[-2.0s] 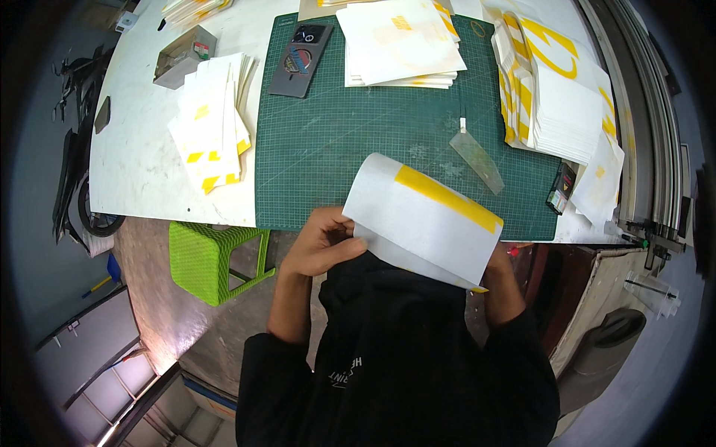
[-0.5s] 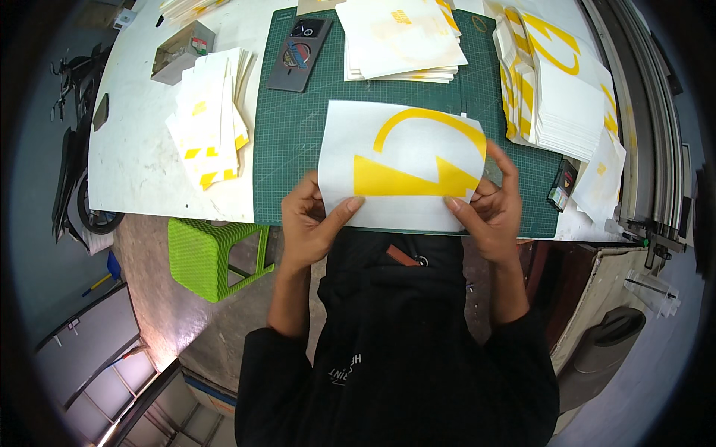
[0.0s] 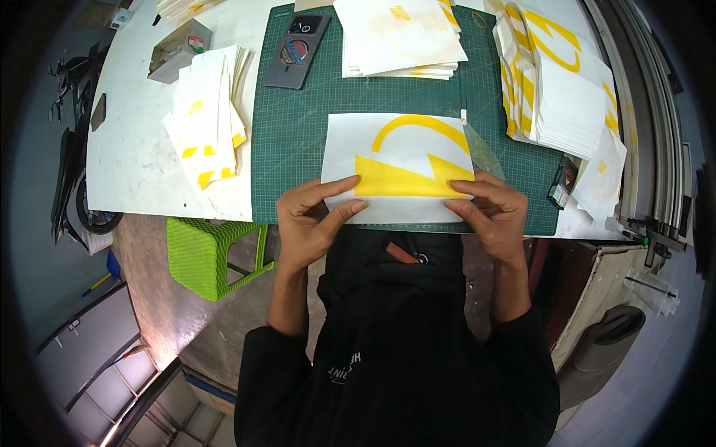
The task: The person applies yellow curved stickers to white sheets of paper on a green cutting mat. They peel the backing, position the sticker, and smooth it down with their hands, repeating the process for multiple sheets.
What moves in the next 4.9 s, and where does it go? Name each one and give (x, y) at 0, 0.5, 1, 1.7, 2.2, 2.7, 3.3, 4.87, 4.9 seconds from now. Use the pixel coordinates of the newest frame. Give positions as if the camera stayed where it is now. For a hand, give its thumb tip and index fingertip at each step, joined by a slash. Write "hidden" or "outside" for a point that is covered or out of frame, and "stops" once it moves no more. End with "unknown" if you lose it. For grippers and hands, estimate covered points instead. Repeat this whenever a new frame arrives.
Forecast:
white paper sheet with yellow curved logo: (398, 168) (397, 181) (396, 192) (395, 203) (398, 193) (400, 191) (395, 160) (400, 177) (400, 179)
left hand: (361, 205)/(356, 179) (356, 208)/(351, 187) (352, 209)/(347, 195) (348, 201)/(337, 190) (348, 209)/(336, 199) (346, 208)/(348, 197) (348, 220)/(362, 196) (365, 224)/(356, 192) (365, 224)/(356, 193)
right hand: (449, 205)/(449, 182) (450, 206)/(452, 190) (450, 208)/(453, 195) (447, 205)/(454, 191) (449, 210)/(455, 199) (462, 208)/(461, 199) (445, 216)/(439, 194) (425, 219)/(432, 200) (424, 219)/(432, 201)

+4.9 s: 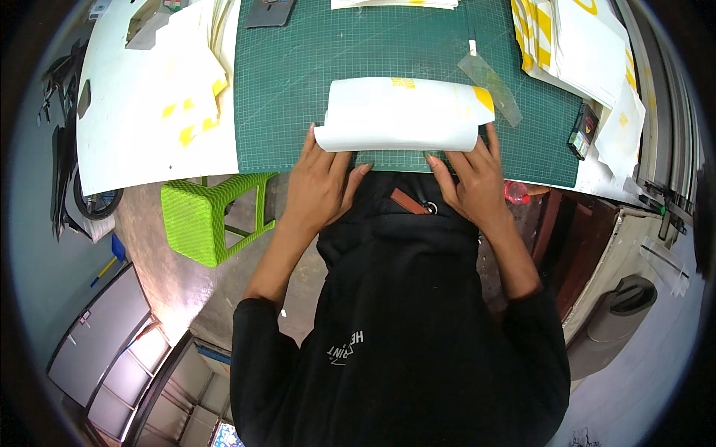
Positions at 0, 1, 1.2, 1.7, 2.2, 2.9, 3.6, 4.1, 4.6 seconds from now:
white paper sheet with yellow curved logo: (403, 115) (394, 89) (395, 90) (398, 95) (399, 92) (399, 90) (391, 94) (402, 113) (404, 116)
left hand: (365, 167)/(353, 132) (353, 156)/(354, 121) (352, 159)/(353, 123) (355, 162)/(358, 128) (355, 161)/(357, 127) (364, 160)/(359, 125) (374, 169)/(359, 130) (400, 170)/(385, 139) (379, 172)/(363, 145)
right hand: (432, 160)/(440, 139) (432, 129)/(434, 123) (432, 130)/(434, 123) (434, 134)/(435, 123) (445, 123)/(441, 115) (443, 121)/(444, 113) (455, 137)/(444, 122) (420, 166)/(431, 144) (433, 162)/(446, 145)

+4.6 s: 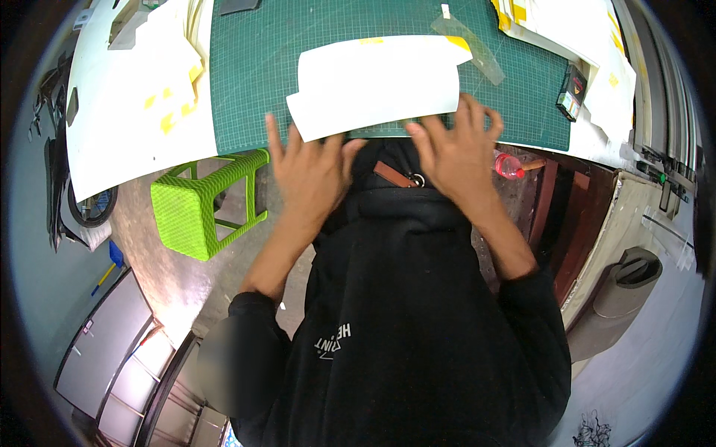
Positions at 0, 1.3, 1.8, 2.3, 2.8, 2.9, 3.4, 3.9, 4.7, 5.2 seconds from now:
white paper sheet with yellow curved logo: (378, 84) (364, 57) (373, 66) (380, 68) (373, 87) (375, 68) (374, 73) (379, 57) (376, 55) (376, 50)
left hand: (357, 143)/(338, 117) (333, 92)/(323, 89) (319, 107)/(318, 92) (325, 126)/(330, 103) (376, 145)/(369, 114) (374, 143)/(371, 111) (369, 144)/(372, 113) (367, 143)/(372, 113) (392, 143)/(386, 97) (398, 148)/(382, 102)
right hand: (412, 128)/(425, 110) (397, 115)/(406, 101) (383, 123)/(388, 99) (384, 125)/(387, 98) (481, 94)/(460, 79) (486, 83)/(449, 66) (435, 95)/(387, 63) (486, 92)/(421, 44) (405, 126)/(414, 77) (341, 66)/(361, 16)

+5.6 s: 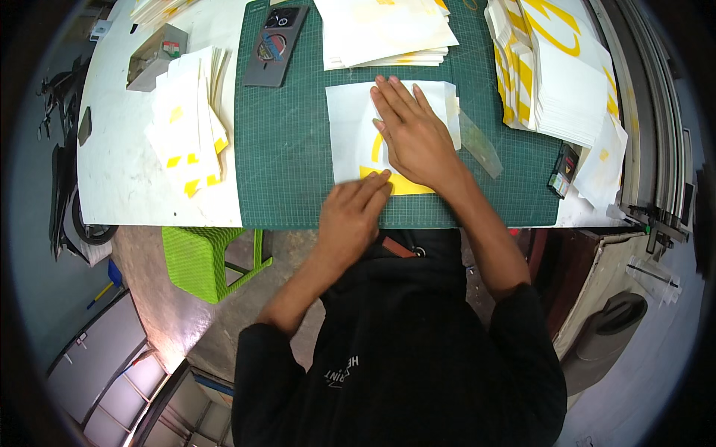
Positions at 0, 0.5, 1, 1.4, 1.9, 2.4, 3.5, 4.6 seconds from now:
white paper sheet with yellow curved logo: (392, 139) (392, 140) (391, 139) (388, 141) (390, 144) (365, 149) (384, 148) (386, 176)
left hand: (382, 209)/(385, 188) (377, 194)/(355, 90) (371, 175)/(330, 88) (346, 165)/(314, 145) (333, 173)/(309, 147) (320, 184)/(286, 156) (358, 182)/(366, 167) (369, 234)/(373, 207)
right hand: (375, 126)/(376, 93) (380, 129)/(379, 92) (446, 130)/(460, 102) (435, 173)/(449, 168) (454, 179)/(474, 154) (420, 208)/(462, 142) (428, 175)/(428, 164) (410, 226)/(408, 212)

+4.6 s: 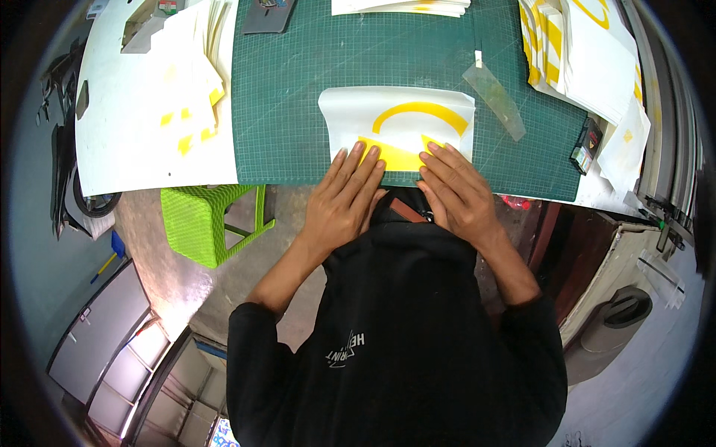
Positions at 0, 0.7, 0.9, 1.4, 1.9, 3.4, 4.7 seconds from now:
left hand: (377, 192)/(383, 162) (376, 192)/(384, 161) (374, 192)/(382, 160) (367, 193)/(365, 158) (401, 204)/(382, 153) (435, 208)/(410, 151) (433, 213)/(411, 159)
right hand: (423, 186)/(422, 169) (425, 185)/(423, 170) (426, 185)/(424, 170) (425, 186)/(424, 170) (431, 188)/(434, 166) (426, 129)/(432, 94) (379, 111)/(390, 102)

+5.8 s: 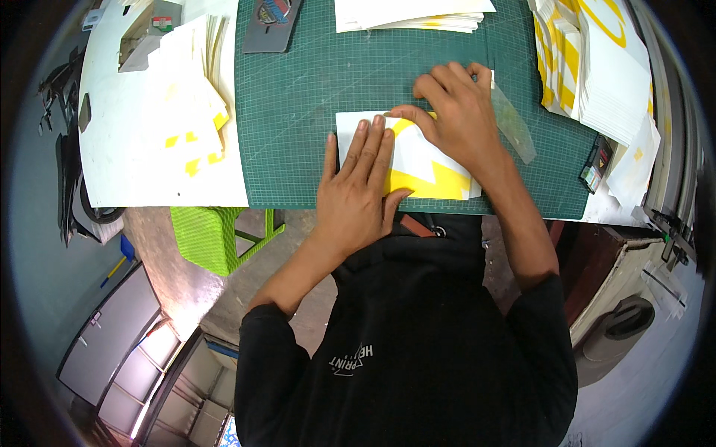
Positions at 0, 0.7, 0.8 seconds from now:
right hand: (395, 116)/(417, 92) (433, 164)/(463, 108) (437, 161)/(469, 107)

